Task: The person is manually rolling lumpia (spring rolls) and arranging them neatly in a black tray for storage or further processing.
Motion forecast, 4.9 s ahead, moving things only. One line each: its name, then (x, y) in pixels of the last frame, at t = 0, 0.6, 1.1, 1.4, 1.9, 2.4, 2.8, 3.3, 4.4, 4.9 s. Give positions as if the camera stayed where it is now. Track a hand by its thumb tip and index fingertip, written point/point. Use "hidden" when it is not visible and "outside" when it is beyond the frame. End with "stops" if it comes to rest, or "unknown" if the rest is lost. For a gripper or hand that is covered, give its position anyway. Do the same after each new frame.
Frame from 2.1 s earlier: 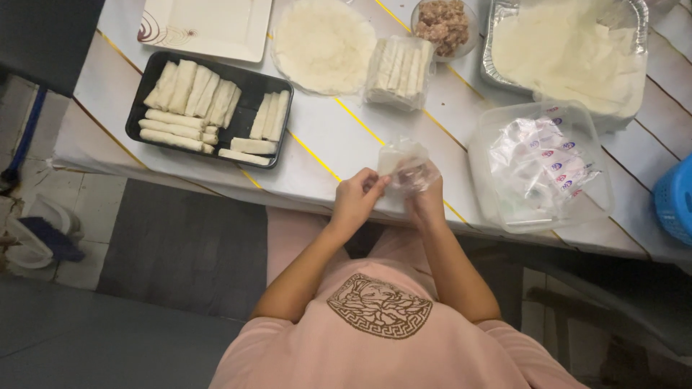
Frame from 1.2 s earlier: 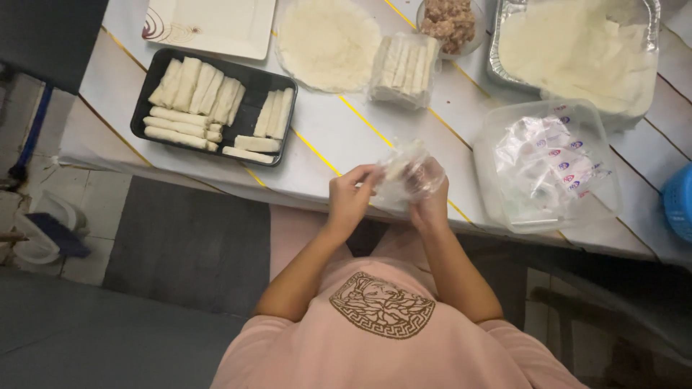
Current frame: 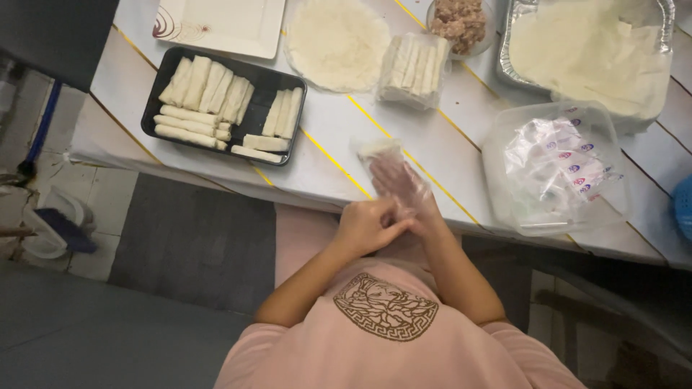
clear plastic bag: (391, 178) (396, 174) (388, 186) (388, 184) (371, 158) (374, 143) (379, 156) (386, 160) (374, 160) (376, 172)
pair of lumpia rolls: (265, 143) (265, 143) (265, 143) (265, 143) (265, 143) (267, 141) (257, 134) (401, 202) (396, 169) (378, 172)
left hand: (410, 226)/(391, 221) (373, 195)/(364, 181) (367, 181)/(364, 178) (363, 187)/(361, 191) (346, 171)/(341, 156) (252, 141)/(257, 133) (243, 138)/(242, 128) (398, 203)/(397, 186) (401, 194)/(412, 180) (412, 209)/(422, 196)
right hand: (404, 177)/(385, 156) (414, 159)/(393, 142) (393, 169)/(381, 156) (389, 175)/(378, 158) (363, 156)/(360, 152) (360, 152)/(364, 132) (398, 182)/(386, 174) (402, 212)/(404, 194) (404, 181)/(405, 167) (382, 172)/(398, 147)

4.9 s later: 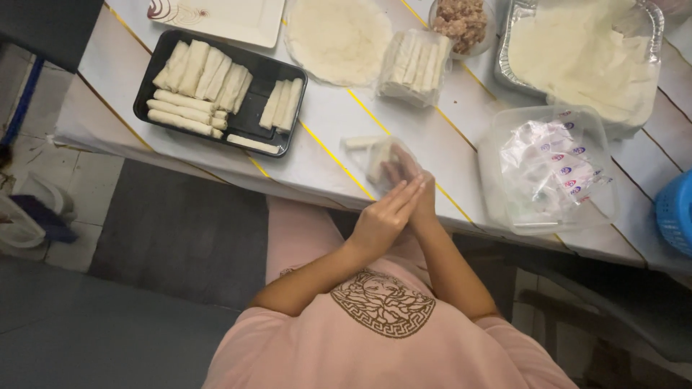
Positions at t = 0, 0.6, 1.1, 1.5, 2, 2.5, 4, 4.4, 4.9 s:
clear plastic bag: (378, 164) (389, 167) (389, 175) (398, 170) (399, 163) (391, 158) (385, 118) (385, 117) (371, 123)
pair of lumpia rolls: (378, 164) (383, 162) (380, 164) (380, 166) (366, 173) (358, 164) (348, 152) (345, 151) (339, 146)
lumpia roll: (292, 105) (292, 105) (292, 105) (292, 105) (292, 105) (292, 105) (286, 111) (287, 110) (451, 10)
left hand: (413, 202)/(424, 189) (414, 206)/(426, 195) (422, 215)/(435, 206) (392, 183)/(371, 148) (353, 141)/(381, 143) (352, 144)/(361, 135) (344, 130)/(348, 117) (344, 130)/(348, 115) (340, 139)/(342, 112)
right hand: (383, 165)/(400, 140) (384, 162)/(392, 149) (376, 159)/(381, 155) (387, 185)/(390, 156) (389, 202)/(376, 145) (387, 195)/(377, 140) (304, 116)/(283, 108) (305, 104)/(289, 102) (432, 26)/outside

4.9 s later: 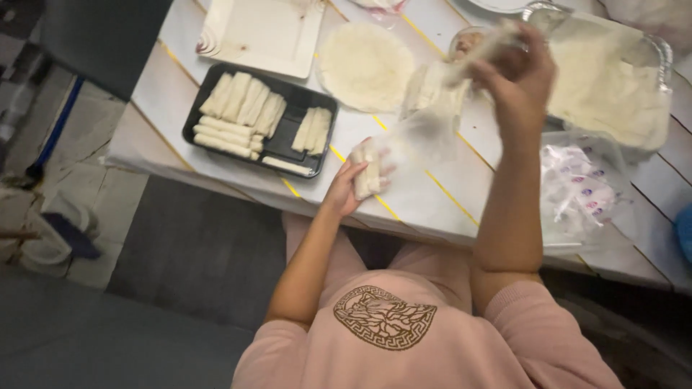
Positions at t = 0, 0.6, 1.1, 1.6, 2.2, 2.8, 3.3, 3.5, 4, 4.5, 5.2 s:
clear plastic bag: (398, 149) (408, 167) (393, 163) (398, 166) (397, 173) (401, 170) (399, 172) (398, 176) (397, 177) (399, 186) (405, 177)
pair of lumpia rolls: (370, 171) (389, 154) (393, 166) (393, 166) (393, 166) (393, 166) (393, 166) (393, 166) (393, 166) (393, 166) hidden
lumpia roll: (482, 54) (453, 156) (452, 172) (452, 207) (429, 192) (425, 174) (424, 178) (418, 179) (413, 187) (415, 184) (410, 179)
left hand: (368, 164)/(369, 139) (389, 161)/(381, 131) (440, 199)/(426, 184) (427, 192)/(426, 189) (431, 200)/(431, 197) (436, 205)/(433, 190) (425, 206)/(427, 204) (431, 214)/(433, 213) (417, 205)/(413, 200) (428, 230)/(429, 229) (397, 184)/(394, 192)
right hand: (463, 66)/(496, 37) (453, 155)/(473, 134) (454, 174)/(475, 159) (456, 206)/(461, 174) (434, 191)/(435, 176) (432, 179)/(436, 178) (428, 182)/(430, 181) (424, 185)/(428, 184) (420, 185)/(413, 180) (419, 194)/(424, 186) (455, 186)/(445, 175)

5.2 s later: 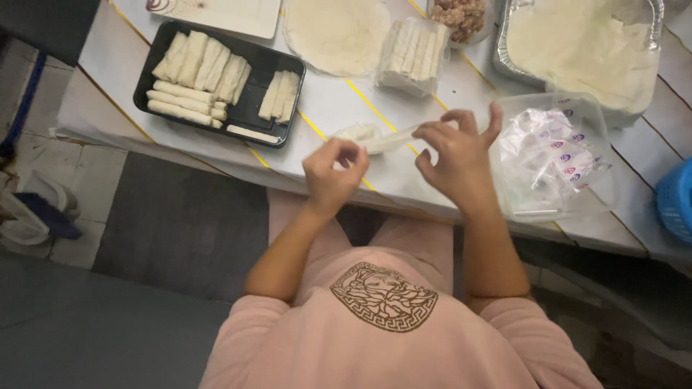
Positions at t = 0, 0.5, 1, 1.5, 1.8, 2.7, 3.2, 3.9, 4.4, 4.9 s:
clear plastic bag: (373, 140) (361, 102) (366, 132) (359, 128) (355, 128) (374, 125) (362, 122) (365, 120) (366, 115) (367, 115)
lumpia roll: (270, 96) (270, 96) (270, 96) (270, 96) (270, 96) (271, 101) (348, 52) (460, 121) (435, 114) (452, 113)
left hand: (363, 148)/(359, 156) (335, 67)/(329, 78) (333, 109)/(328, 92) (342, 115)/(334, 99) (350, 133)/(350, 112) (356, 148)/(352, 122) (340, 134)/(338, 106) (412, 128)/(417, 114) (402, 130)/(407, 125) (422, 129)/(412, 110)
right hand: (427, 151)/(417, 139) (410, 58)/(416, 73) (408, 128)/(410, 113) (369, 131)/(378, 115) (368, 128)/(370, 118) (280, 106)/(261, 96) (351, 67)/(358, 43) (467, 121)/(491, 113) (447, 114)/(468, 109) (460, 114)/(481, 108)

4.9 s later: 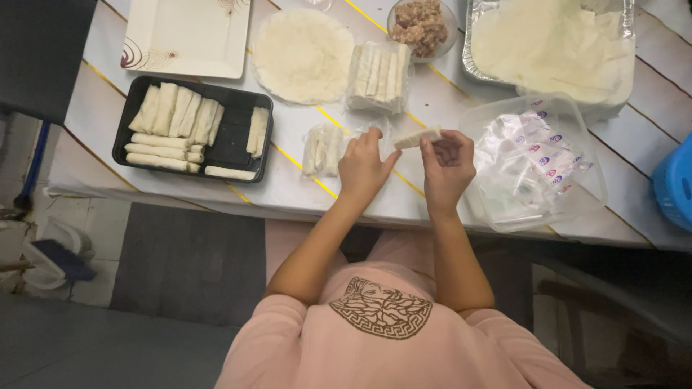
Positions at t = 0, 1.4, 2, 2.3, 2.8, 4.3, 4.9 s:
clear plastic bag: (337, 148) (340, 148) (330, 161) (329, 160) (359, 159) (382, 155) (369, 152)
lumpia roll: (416, 139) (389, 141) (378, 153) (372, 159) hidden hidden hidden
left hand: (393, 155)/(380, 139) (376, 150)/(378, 139) (377, 161)/(383, 149) (367, 163)/(370, 149) (347, 159)/(341, 150) (360, 160)/(335, 130) (353, 169)/(342, 133)
right hand: (425, 140)/(444, 132) (389, 146)/(404, 133) (370, 168)/(372, 143) (376, 171)/(382, 128) (380, 175)/(376, 140) (385, 157)/(398, 140) (374, 154)/(387, 132)

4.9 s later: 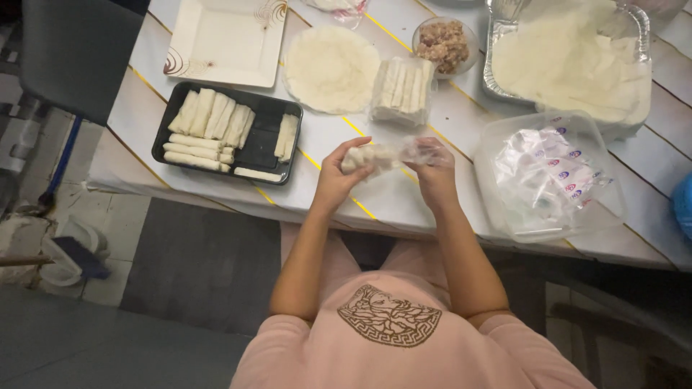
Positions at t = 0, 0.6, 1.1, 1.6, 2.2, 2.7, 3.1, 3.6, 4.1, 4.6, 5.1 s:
clear plastic bag: (391, 157) (385, 172) (385, 162) (395, 153) (394, 163) (399, 163) (388, 166) (396, 166) (378, 169) (385, 163) (381, 164)
lumpia roll: (283, 136) (283, 136) (283, 136) (284, 147) (277, 121) (463, 142) (455, 145) (416, 164) (409, 165) (402, 165) (395, 164)
left hand: (375, 172)/(367, 138) (370, 157)/(363, 141) (367, 170)/(363, 153) (340, 164)/(332, 149) (364, 169)/(353, 143) (404, 134)/(413, 129) (425, 140)/(433, 146) (423, 127)/(428, 131) (424, 128)/(428, 132) (352, 142)/(340, 128) (363, 164)/(345, 162)
right hand: (396, 160)/(409, 139) (399, 158)/(404, 151) (428, 151)/(450, 118) (285, 143)/(282, 142) (284, 126)/(280, 123) (461, 138)/(490, 136) (458, 145)/(478, 142) (425, 155)/(438, 146) (408, 153)/(409, 151) (415, 156)/(420, 151) (400, 154)/(403, 161)

